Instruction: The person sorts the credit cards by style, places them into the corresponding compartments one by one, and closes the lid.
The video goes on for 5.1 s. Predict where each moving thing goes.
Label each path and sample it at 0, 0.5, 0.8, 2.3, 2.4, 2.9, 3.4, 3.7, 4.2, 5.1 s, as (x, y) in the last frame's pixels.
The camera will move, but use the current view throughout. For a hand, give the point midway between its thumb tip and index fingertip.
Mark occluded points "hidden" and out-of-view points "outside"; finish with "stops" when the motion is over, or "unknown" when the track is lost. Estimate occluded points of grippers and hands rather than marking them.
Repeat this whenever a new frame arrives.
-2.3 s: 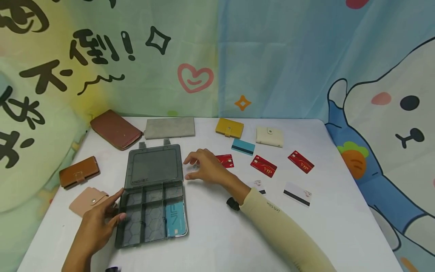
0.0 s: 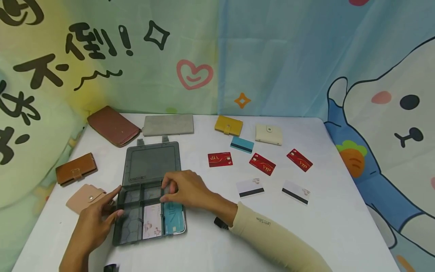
red VIP card: (220, 159) (218, 159) (219, 160) (135, 218) (134, 220) (129, 225) stops
teal card with black stripe: (242, 144) (242, 144) (242, 144) (242, 144) (242, 144) (242, 144) (242, 144) (240, 142) (237, 150) (184, 202)
right hand: (170, 192) (216, 156) (222, 159) (144, 205) (142, 207) (153, 195) (214, 148) (237, 141) (239, 148) (190, 186)

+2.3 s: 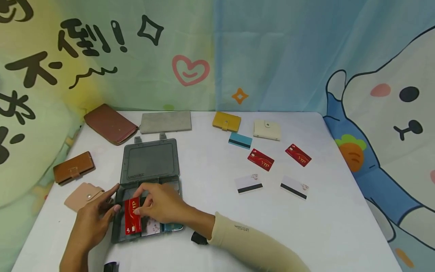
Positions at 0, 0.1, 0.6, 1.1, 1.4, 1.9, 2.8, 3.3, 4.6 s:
teal card with black stripe: (240, 141) (240, 141) (240, 141) (240, 141) (238, 138) (235, 147) (180, 200) (172, 217) (172, 217)
white card with black stripe: (249, 183) (249, 183) (249, 183) (249, 183) (249, 183) (249, 183) (249, 183) (249, 183) (220, 199)
right hand: (142, 203) (140, 205) (151, 193) (212, 145) (235, 137) (237, 144) (187, 184) (181, 195) (220, 189)

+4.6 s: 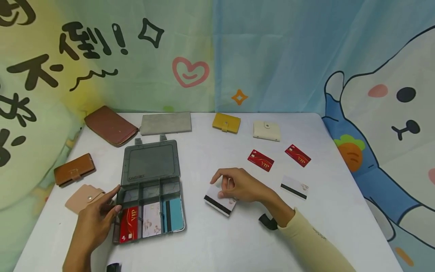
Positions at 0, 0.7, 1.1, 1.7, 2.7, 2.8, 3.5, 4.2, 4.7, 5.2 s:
white card with black stripe: (221, 199) (155, 218) (151, 221) stops
red VIP card: (260, 160) (260, 160) (260, 160) (255, 157) (234, 179) (222, 185) (134, 219) (129, 224) stops
right hand: (220, 189) (164, 204) (171, 194) (247, 156) (235, 168) (222, 173) (142, 205) (177, 179) (247, 151) (290, 148)

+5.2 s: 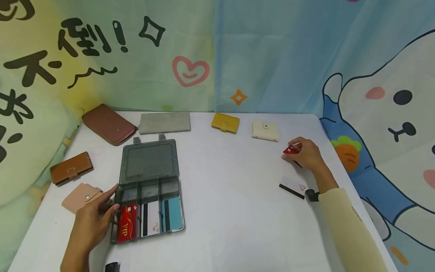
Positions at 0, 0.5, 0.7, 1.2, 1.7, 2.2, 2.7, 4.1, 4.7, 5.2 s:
red VIP card: (294, 153) (289, 160) (276, 162) (222, 183) (163, 208) (130, 224) stops
white card with black stripe: (293, 187) (293, 187) (293, 187) (293, 187) (293, 187) (293, 187) (293, 187) (288, 190) (215, 199) (156, 212)
right hand: (289, 149) (289, 152) (277, 153) (224, 171) (168, 193) (138, 206) (173, 195) (287, 186) (216, 189) (163, 199)

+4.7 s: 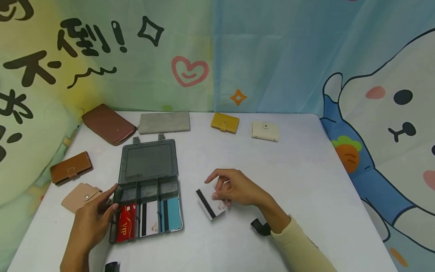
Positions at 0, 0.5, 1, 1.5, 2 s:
white card with black stripe: (212, 199) (154, 212) (155, 213) (155, 213) hidden
gray plastic compartment box with hinged lid: (148, 191) (148, 191) (149, 190) (151, 184) (159, 196)
right hand: (215, 189) (162, 199) (179, 159) (183, 145) (188, 173)

